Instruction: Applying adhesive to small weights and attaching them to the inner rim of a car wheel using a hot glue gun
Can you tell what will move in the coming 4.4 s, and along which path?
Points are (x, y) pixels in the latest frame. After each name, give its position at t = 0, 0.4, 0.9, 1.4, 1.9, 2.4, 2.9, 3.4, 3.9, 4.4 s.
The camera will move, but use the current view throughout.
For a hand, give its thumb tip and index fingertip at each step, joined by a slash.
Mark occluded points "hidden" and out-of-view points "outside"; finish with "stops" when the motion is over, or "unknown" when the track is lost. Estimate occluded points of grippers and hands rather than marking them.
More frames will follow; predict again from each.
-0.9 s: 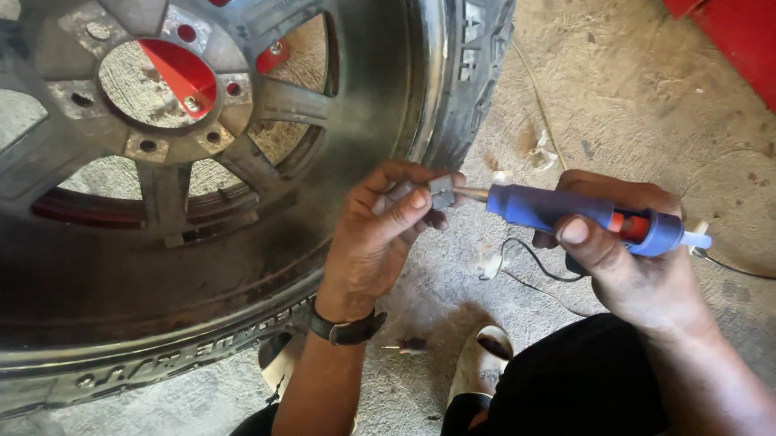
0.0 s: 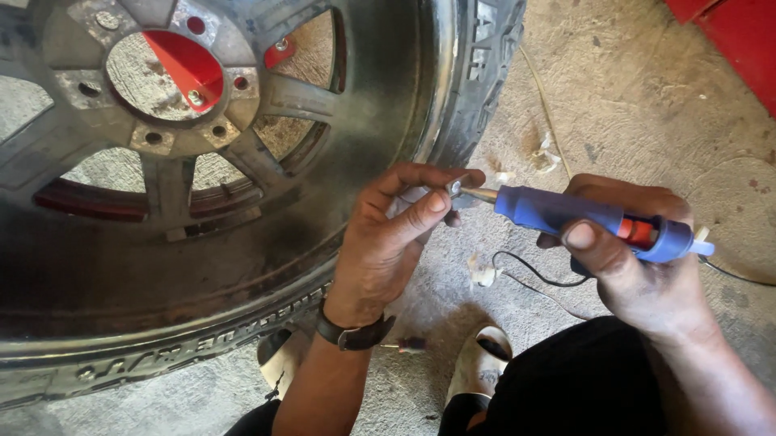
blue hot glue gun: (588, 222) (597, 217) (586, 231) (595, 226) (588, 237) (583, 240) (589, 240) (589, 237) (593, 237) (602, 240)
small gray wheel weight: (457, 191) (457, 193) (449, 186) (452, 192) (448, 188) (449, 189) (450, 188) (447, 187) (449, 188) (431, 178)
left hand: (442, 209)/(444, 182) (437, 206)/(438, 183) (431, 202)/(432, 179) (433, 207)/(435, 186) (429, 204)/(433, 181) (433, 205)/(433, 180) (435, 205)/(434, 180) (429, 203)/(426, 179) (430, 204)/(430, 183) (412, 195)/(413, 172)
right hand: (562, 235)/(550, 241) (569, 219)/(574, 251) (557, 247)/(553, 243) (560, 235)/(566, 258) (554, 252)/(564, 267) (552, 261)/(553, 258) (555, 255)/(574, 275) (557, 257)/(550, 250) (558, 245)/(583, 271) (581, 259)/(574, 271)

